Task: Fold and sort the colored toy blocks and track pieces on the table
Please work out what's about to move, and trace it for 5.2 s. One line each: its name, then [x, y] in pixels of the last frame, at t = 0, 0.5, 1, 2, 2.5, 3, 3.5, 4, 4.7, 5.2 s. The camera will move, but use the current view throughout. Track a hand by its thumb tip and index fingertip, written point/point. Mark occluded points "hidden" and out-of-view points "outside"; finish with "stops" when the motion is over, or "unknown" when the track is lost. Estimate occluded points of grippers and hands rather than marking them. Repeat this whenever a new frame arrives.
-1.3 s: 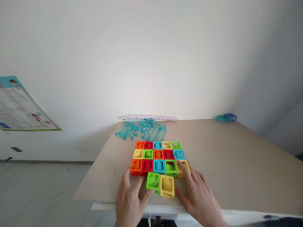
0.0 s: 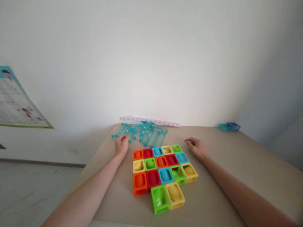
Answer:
purple and white snake puzzle: [150, 120] [150, 120] [147, 120] [158, 119] [132, 132] [138, 130] [159, 121] stops
left hand: [129, 137]/[128, 143] [138, 135]/[132, 141] [137, 139]/[130, 143] [139, 139]/[132, 145] [132, 131]/[132, 128] [128, 128]/[129, 128] [133, 133]/[137, 130] [146, 153]/[152, 149] [148, 145]/[148, 152] [146, 141]/[147, 149]
right hand: [188, 142]/[186, 143] [177, 133]/[178, 130] [171, 127]/[173, 123] [183, 126]/[184, 125] [172, 134]/[171, 130] [181, 133]/[182, 131] [188, 130]/[188, 128] [188, 128]/[189, 126] [147, 171]/[149, 150] [144, 167]/[153, 156]

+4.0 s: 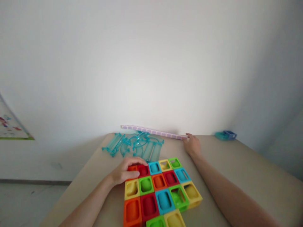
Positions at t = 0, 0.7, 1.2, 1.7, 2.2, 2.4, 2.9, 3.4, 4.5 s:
orange cube block: [133, 170] [133, 170] [135, 172] [128, 156] [138, 169] [138, 170] [131, 154] [134, 154] [136, 158]
orange cube block: [133, 212] [133, 212] [133, 212] [133, 212] [127, 214] [124, 218] [147, 155] [150, 157] [146, 169]
left hand: [140, 172]/[146, 165] [142, 160]/[142, 168] [140, 157]/[141, 166] [120, 142]/[130, 149] [129, 149]/[147, 164] [129, 150]/[145, 163] [136, 152]/[137, 150] [141, 160]/[138, 152] [138, 164]/[140, 158]
right hand: [184, 137]/[185, 135] [140, 197]/[143, 167] [137, 191]/[148, 174] [138, 191]/[144, 178] [128, 223]/[134, 217] [128, 212]/[133, 212] [153, 154]/[150, 159] [155, 160]/[151, 162] [167, 193]/[164, 172]

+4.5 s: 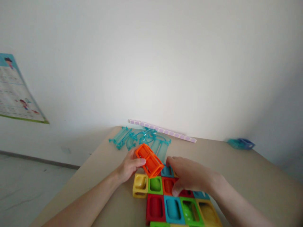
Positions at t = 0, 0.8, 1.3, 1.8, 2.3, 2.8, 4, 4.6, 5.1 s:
cluster of multicolored blocks: [172, 199] [165, 202] [165, 202] [164, 203] [163, 203] [163, 203] [160, 204] [159, 209] [159, 209]
orange cube block: [144, 154] [143, 151] [145, 153] [140, 150] [129, 146] [135, 150] [138, 151] [147, 157] [145, 158]
orange cube block: [154, 166] [152, 161] [152, 166] [146, 162] [138, 156] [142, 162] [144, 163] [152, 172] [151, 173]
orange cube block: [169, 186] [161, 191] [161, 191] [161, 191] [160, 191] [160, 191] [161, 194] stops
blue cube block: [167, 171] [163, 173] [162, 174] [163, 175] [161, 175] [161, 175] [150, 176] [147, 175] [142, 172]
blue cube block: [174, 210] [161, 215] [161, 215] [160, 215] [160, 214] [160, 214] [158, 215] [154, 218] [154, 218]
red cube block: hidden [149, 172] [148, 174] [144, 171] [137, 168] [136, 171] stops
red cube block: [156, 208] [143, 211] [143, 211] [142, 209] [141, 210] [141, 210] [139, 213] [135, 213] [135, 213]
left hand: [146, 161]/[148, 154] [146, 154]/[146, 150] [147, 156]/[146, 151] [144, 151]/[140, 150] [132, 145]/[130, 146] [137, 147]/[136, 148] [140, 148]/[140, 148] [146, 155]/[150, 153] [145, 155]/[148, 156]
right hand: [173, 195]/[171, 173] [165, 203]/[163, 173] [165, 202]/[168, 181] [166, 203]/[168, 178] [167, 198]/[173, 182] [164, 195]/[164, 176] [148, 170]/[151, 171] [160, 172]/[156, 175] [169, 176]/[167, 176]

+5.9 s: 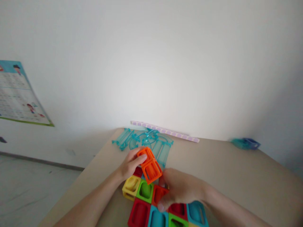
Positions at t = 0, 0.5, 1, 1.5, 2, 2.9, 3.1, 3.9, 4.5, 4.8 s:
orange cube block: [146, 157] [146, 156] [137, 148] [137, 146] [137, 147] [139, 151] [138, 150] [143, 153] [218, 172] [225, 177]
orange cube block: [152, 172] [152, 170] [144, 158] [145, 153] [150, 149] [153, 152] [152, 153] [157, 154] [235, 175] [242, 179]
orange cube block: [159, 196] [158, 197] [155, 186] [160, 163] [163, 151] [167, 154] [167, 155] [170, 154] [253, 178] [259, 181]
left hand: [146, 155]/[149, 154] [146, 154]/[148, 155] [137, 144]/[139, 148] [136, 142]/[139, 142] [140, 146]/[144, 145] [147, 159]/[147, 152] [146, 159]/[147, 152] [147, 158]/[148, 155] [141, 158]/[145, 162] [141, 161]/[146, 162]
right hand: [161, 212]/[161, 203] [157, 208]/[169, 201] [151, 197]/[166, 185] [160, 158]/[170, 170] [164, 155]/[163, 156] [159, 160]/[170, 144] [157, 162]/[164, 145] [163, 160]/[168, 143] [242, 181]/[249, 175] [251, 185]/[251, 167]

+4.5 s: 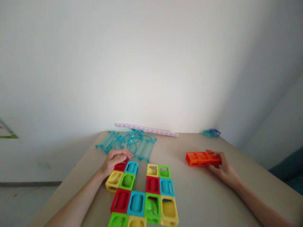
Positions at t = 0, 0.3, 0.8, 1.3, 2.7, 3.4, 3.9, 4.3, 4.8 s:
blue cube block: [132, 168] [132, 168] [132, 168] [132, 168] [132, 168] [133, 166] [135, 159] [129, 153] [121, 172]
left hand: [127, 156]/[130, 160] [127, 160]/[132, 160] [128, 163]/[133, 160] [129, 157]/[134, 160] [132, 167]/[131, 167] [133, 153]/[131, 161] [130, 168]/[132, 162] [128, 156]/[129, 152] [114, 169]/[127, 168]
right hand: [208, 163]/[212, 156] [213, 164]/[213, 150] [201, 169]/[196, 157] [164, 155]/[169, 163] [162, 155]/[163, 161] [129, 175]/[135, 166] [135, 161]/[141, 164] [134, 166]/[137, 160] [131, 221]/[146, 201]

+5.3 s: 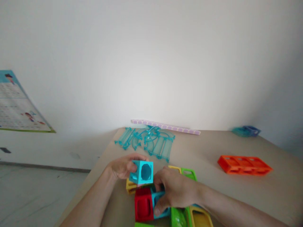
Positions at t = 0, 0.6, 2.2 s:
blue cube block: [142, 172] [137, 168] [143, 152]
blue cube block: [158, 199] [156, 187] [156, 151]
red cube block: [145, 200] [144, 193] [133, 207]
left hand: [135, 171]/[148, 163] [131, 165]/[143, 159] [150, 159]/[149, 145]

